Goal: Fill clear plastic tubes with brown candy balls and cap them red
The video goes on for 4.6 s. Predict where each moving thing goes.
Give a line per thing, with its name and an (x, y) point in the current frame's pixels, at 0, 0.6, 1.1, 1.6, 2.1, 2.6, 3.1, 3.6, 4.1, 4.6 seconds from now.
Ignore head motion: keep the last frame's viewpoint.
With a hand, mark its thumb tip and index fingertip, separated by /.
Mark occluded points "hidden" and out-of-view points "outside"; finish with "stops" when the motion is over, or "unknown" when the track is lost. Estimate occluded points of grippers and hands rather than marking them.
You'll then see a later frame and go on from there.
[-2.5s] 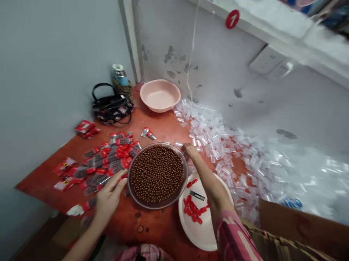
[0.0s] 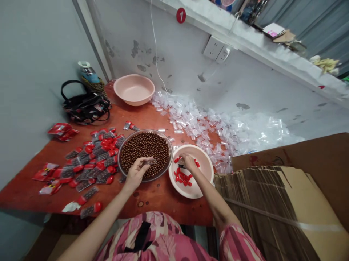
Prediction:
clear plastic tube: (151, 162) (161, 166) (163, 169) (161, 173) (157, 179) (151, 170) (156, 174) (151, 167) hidden hidden
red plastic cap: hidden (179, 160) (169, 170) (173, 166) (163, 176) (158, 165) (160, 169) (154, 160) hidden hidden
clear plastic tube: hidden hidden hidden hidden hidden hidden hidden hidden (169, 137) (156, 142)
left hand: (149, 164)/(149, 159) (159, 167)/(161, 162) (161, 170)/(163, 165) (161, 176)/(163, 168) (157, 179)/(161, 173) (149, 169)/(152, 162) (155, 173)/(159, 167) (148, 165)/(150, 159) (112, 154)/(108, 147) (129, 168)/(129, 162)
right hand: (181, 159)/(179, 157) (178, 163)/(179, 157) (172, 170)/(169, 164) (173, 170)/(171, 163) (165, 180)/(164, 177) (171, 170)/(169, 163) (163, 169)/(156, 169) (160, 157)/(153, 159) (170, 138)/(168, 137) (160, 142)/(156, 139)

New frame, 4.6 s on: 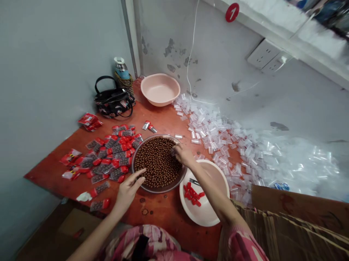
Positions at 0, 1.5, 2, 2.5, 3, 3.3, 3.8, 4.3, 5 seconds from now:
clear plastic tube: (173, 152) (166, 189) (172, 196) (185, 199) (178, 202) (176, 202) (175, 212) (171, 200) (171, 202)
red plastic cap: hidden hidden (193, 185) (192, 192) (194, 201) (183, 203) (179, 208) (181, 197) (175, 197)
left hand: (143, 179)/(144, 170) (164, 192)/(166, 186) (172, 196)/(174, 189) (186, 200)/(189, 193) (179, 203)/(183, 195) (175, 206)/(181, 197) (175, 213)/(181, 207) (171, 200)/(174, 189) (169, 199)/(174, 192)
right hand: (177, 152)/(174, 148) (200, 185)/(198, 184) (190, 186)/(193, 185) (191, 196)/(190, 183) (194, 206)/(192, 197) (184, 210)/(182, 198) (183, 213)/(180, 210) (194, 206)/(191, 200) (177, 196)/(169, 197)

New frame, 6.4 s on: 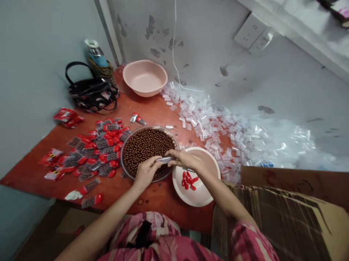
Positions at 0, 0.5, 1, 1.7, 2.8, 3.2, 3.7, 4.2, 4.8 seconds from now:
clear plastic tube: (168, 159) (172, 157) (149, 162) (143, 170) (143, 161) (146, 166) (157, 175) (163, 177) (168, 184)
clear plastic tube: (162, 160) (154, 162) (146, 157) (145, 163) (153, 146) stops
red plastic cap: hidden hidden hidden hidden hidden hidden hidden (188, 177) (174, 181)
left hand: (161, 163)/(163, 158) (149, 168)/(149, 165) (138, 166)/(140, 164) (137, 167)/(140, 167) (140, 165)/(139, 153) (145, 169)/(149, 160) (155, 178)/(157, 169) (162, 179)/(164, 170) (168, 185)/(172, 177)
right hand: (169, 166)/(165, 158) (174, 159)/(173, 154) (150, 170)/(147, 160) (147, 176)/(139, 170) (148, 162)/(146, 157) (152, 169)/(149, 161) (193, 173)/(190, 172) (186, 184)/(185, 185) (177, 185)/(175, 182)

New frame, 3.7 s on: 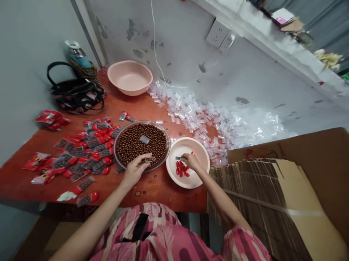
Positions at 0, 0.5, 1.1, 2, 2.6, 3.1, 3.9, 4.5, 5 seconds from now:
clear plastic tube: (149, 159) (155, 161) (160, 165) (143, 154) (145, 155) (146, 156) (150, 165) (100, 148) hidden
red plastic cap: hidden (180, 163) (165, 162) (152, 151) (148, 151) (149, 151) (153, 161) (104, 142) hidden
left hand: (148, 161)/(150, 154) (155, 162)/(156, 156) (160, 165)/(164, 159) (143, 155)/(147, 150) (145, 156)/(148, 151) (145, 155)/(148, 149) (149, 163)/(153, 157) (101, 150)/(99, 144) (109, 161)/(111, 156)
right hand: (183, 158)/(182, 158) (179, 170)/(178, 171) (168, 164)/(167, 163) (159, 154)/(153, 152) (151, 154)/(146, 150) (154, 153)/(150, 146) (154, 161)/(152, 160) (142, 140)/(146, 131) (148, 138)/(144, 131)

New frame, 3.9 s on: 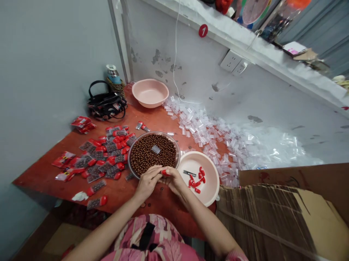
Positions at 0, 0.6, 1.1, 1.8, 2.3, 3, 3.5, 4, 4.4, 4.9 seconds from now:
clear plastic tube: (161, 176) (119, 154) hidden hidden hidden hidden hidden hidden hidden hidden
clear plastic tube: (156, 149) (155, 149) (159, 148) (150, 161) (157, 164) (160, 171) (172, 176) stops
red plastic cap: (165, 173) (124, 149) hidden hidden hidden hidden hidden hidden hidden hidden
red plastic cap: hidden hidden hidden hidden hidden (196, 177) (195, 171) (182, 176) (179, 179) (178, 175)
left hand: (161, 174)/(165, 169) (120, 156)/(119, 150) (125, 168)/(127, 162) (143, 165)/(144, 156) (156, 166)/(158, 159) (161, 172)/(161, 168) (174, 177)/(176, 173) (175, 176)/(177, 172) (174, 177)/(177, 173) (171, 179)/(175, 173)
right hand: (166, 172)/(164, 171) (155, 150)/(159, 142) (161, 148)/(157, 142) (152, 164)/(148, 154) (164, 165)/(160, 160) (196, 178)/(196, 180) (196, 169)/(194, 171) (184, 176)/(183, 173) (178, 184)/(176, 178) (180, 180)/(176, 172)

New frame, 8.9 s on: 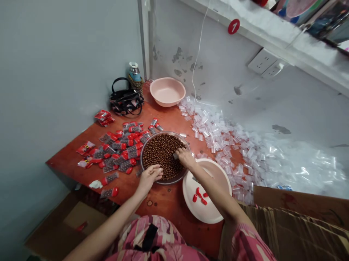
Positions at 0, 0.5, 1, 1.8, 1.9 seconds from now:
clear plastic tube: (176, 155) (165, 159) (169, 169) (170, 153) (165, 157)
left hand: (161, 169)/(160, 166) (155, 167)/(154, 162) (167, 165)/(168, 161) (151, 170)/(152, 168) (150, 170)/(152, 169)
right hand: (178, 156)/(175, 155) (166, 165)/(164, 156) (169, 173)/(167, 162) (172, 156)/(169, 155) (167, 161)/(164, 157)

